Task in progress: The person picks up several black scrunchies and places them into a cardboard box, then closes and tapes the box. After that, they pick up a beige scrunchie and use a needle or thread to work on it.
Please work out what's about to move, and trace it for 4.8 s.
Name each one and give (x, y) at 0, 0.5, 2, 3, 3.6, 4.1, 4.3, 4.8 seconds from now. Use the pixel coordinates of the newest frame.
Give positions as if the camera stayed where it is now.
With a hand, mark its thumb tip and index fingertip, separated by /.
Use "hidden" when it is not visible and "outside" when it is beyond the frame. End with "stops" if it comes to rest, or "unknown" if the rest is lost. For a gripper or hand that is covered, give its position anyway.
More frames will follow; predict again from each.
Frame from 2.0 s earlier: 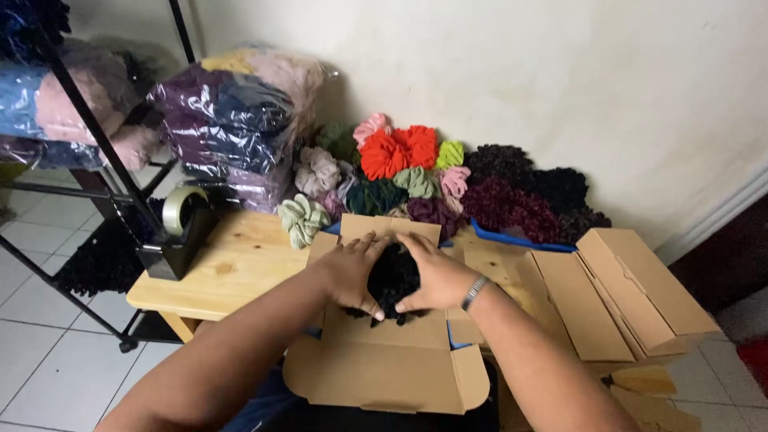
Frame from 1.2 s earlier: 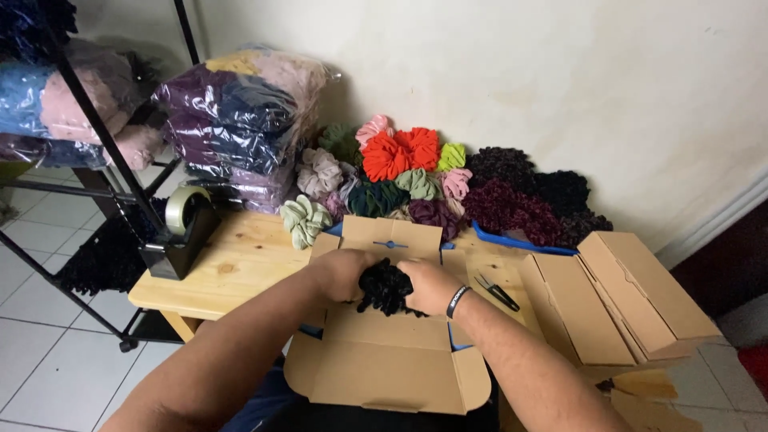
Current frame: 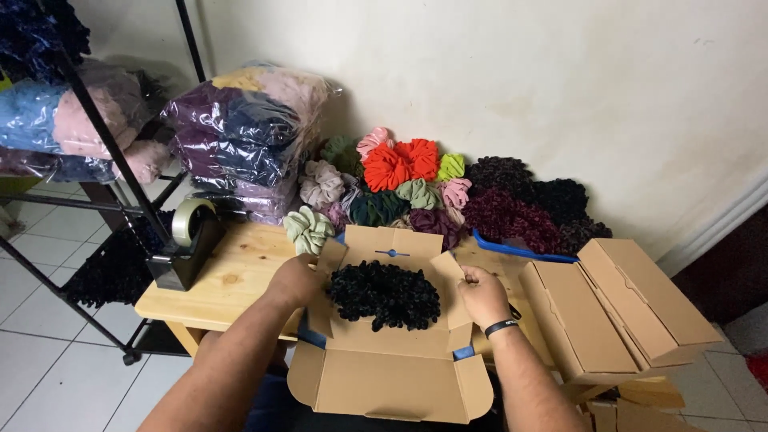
black ruffled scrunchie bunch: (384, 295) (384, 295) (400, 303) (386, 310) stops
brown cardboard mailer box: (388, 329) (387, 332) (385, 338) (382, 338) (386, 342) stops
left hand: (326, 274)/(317, 263) (343, 260)/(342, 260) (373, 323)/(378, 279) (322, 271)/(316, 264) (345, 270)/(353, 265) (332, 266)/(331, 260) (330, 266)/(329, 249) (327, 258)/(341, 255)
right hand: (458, 284)/(461, 270) (447, 272)/(442, 260) (429, 276)/(437, 257) (440, 273)/(441, 258) (448, 275)/(438, 263) (447, 275)/(442, 263) (445, 277)/(450, 255) (460, 267)/(439, 263)

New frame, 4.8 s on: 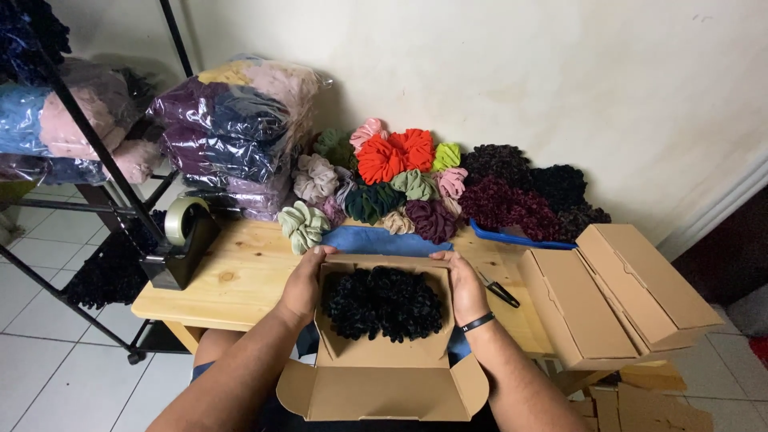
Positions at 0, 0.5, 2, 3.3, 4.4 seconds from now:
black ruffled scrunchie bunch: (384, 304) (368, 306) (369, 333) (364, 324) (389, 302)
left hand: (323, 250)/(338, 247) (352, 267)/(348, 250) (361, 283)/(357, 269) (371, 276)/(360, 267) (388, 341)/(388, 263)
right hand: (459, 255)/(437, 252) (399, 321)/(388, 290) (387, 307)/(375, 289) (382, 341)/(381, 301) (386, 336)/(390, 259)

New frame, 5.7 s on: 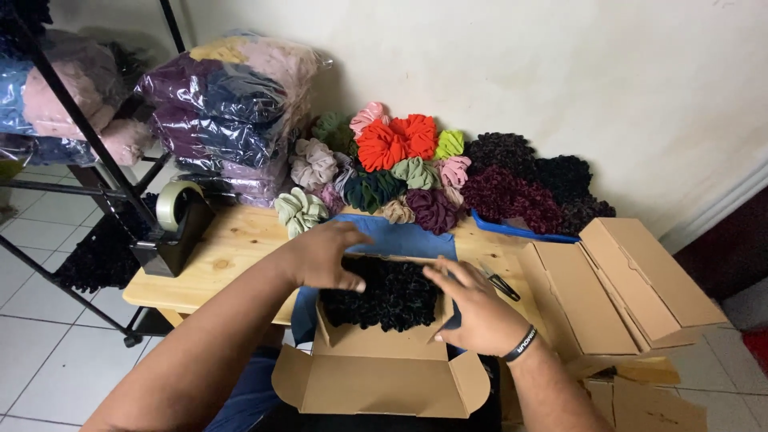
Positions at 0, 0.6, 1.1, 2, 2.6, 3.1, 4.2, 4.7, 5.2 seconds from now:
brown cardboard mailer box: (380, 335) (380, 336) (380, 335) (381, 334) (381, 335) (382, 335) (409, 299) (392, 285) (399, 286)
left hand: (365, 287)/(372, 240) (359, 310)/(369, 278) (355, 310)/(360, 281) (348, 286)/(352, 280) (351, 302)/(352, 283) (361, 284)/(363, 268) (332, 260)/(329, 261) (319, 282)/(300, 267) (331, 243)/(335, 247)
right hand: (438, 336)/(423, 271) (408, 340)/(397, 302) (402, 320)/(402, 293) (399, 309)/(409, 290) (411, 292)/(405, 281) (428, 302)/(417, 282) (477, 387)/(439, 347) (495, 251)/(481, 236) (426, 343)/(445, 319)

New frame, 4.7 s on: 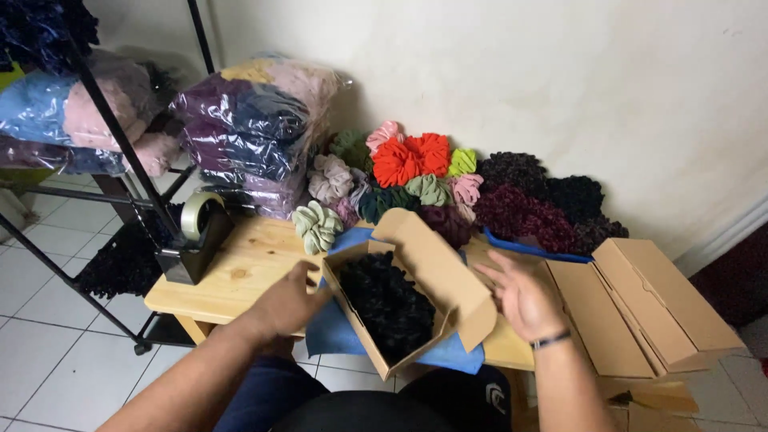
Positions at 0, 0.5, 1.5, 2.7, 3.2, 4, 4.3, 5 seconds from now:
black ruffled scrunchie bunch: (384, 306) (389, 305) (401, 288) (403, 280) (401, 288) stops
brown cardboard mailer box: (404, 295) (411, 297) (401, 267) (402, 260) (403, 269) (402, 267) (402, 272) (404, 273)
left hand: (334, 289)/(314, 273) (345, 252)/(348, 256) (347, 253)/(358, 252) (375, 259)/(363, 243) (349, 242)/(352, 247) (365, 240)/(365, 249) (351, 233)/(360, 243) (345, 247)/(352, 232)
right hand: (507, 264)/(493, 250) (437, 354)/(455, 332) (462, 274)/(446, 259) (445, 263)/(465, 241) (465, 259)/(445, 257) (457, 260)/(445, 264) (455, 254)/(457, 249) (486, 258)/(468, 236)

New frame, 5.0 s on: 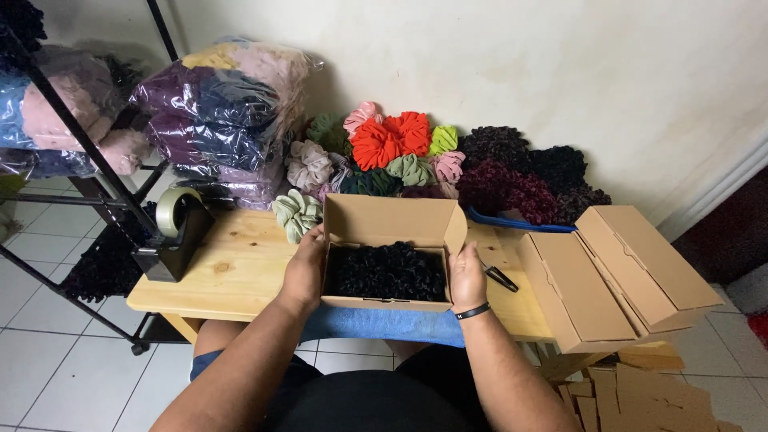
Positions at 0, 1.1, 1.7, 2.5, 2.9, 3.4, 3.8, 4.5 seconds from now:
brown cardboard mailer box: (388, 259) (386, 274) (383, 272) (383, 273) (383, 272) (382, 270) (378, 273) (378, 276)
left hand: (326, 238)/(332, 222) (337, 273)/(336, 272) (371, 290)/(368, 286) (374, 302)/(369, 291) (373, 297)/(384, 276) (375, 302)/(382, 276) (378, 267)/(380, 241) (375, 269)/(361, 236)
right hand: (467, 237)/(449, 217) (444, 269)/(435, 263) (410, 292)/(416, 285) (405, 300)/(407, 292) (399, 309)/(392, 283) (400, 313)/(395, 283) (384, 264)/(384, 236) (388, 263)/(393, 235)

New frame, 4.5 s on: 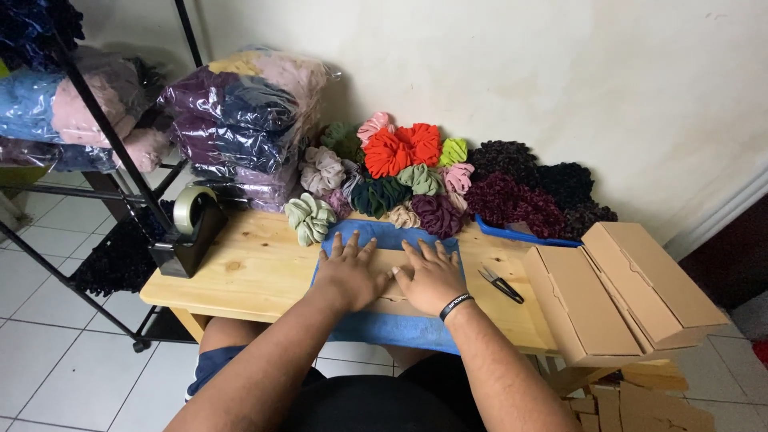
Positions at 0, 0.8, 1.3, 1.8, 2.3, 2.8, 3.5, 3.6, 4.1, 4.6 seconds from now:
left hand: (386, 275)/(373, 242) (386, 275)/(373, 242) (384, 275)/(373, 243) (380, 277)/(367, 243) (330, 251)/(334, 236) (344, 277)/(332, 240) (375, 314)/(391, 290) (380, 315)/(396, 293) (388, 303)/(396, 300) (390, 299)/(396, 299)
right hand: (399, 269)/(404, 243) (400, 270)/(405, 243) (400, 270)/(405, 244) (405, 276)/(408, 247) (443, 258)/(448, 243) (441, 271)/(454, 245) (440, 313)/(431, 291) (440, 313)/(431, 291) (440, 317)/(438, 286) (444, 313)/(447, 277)

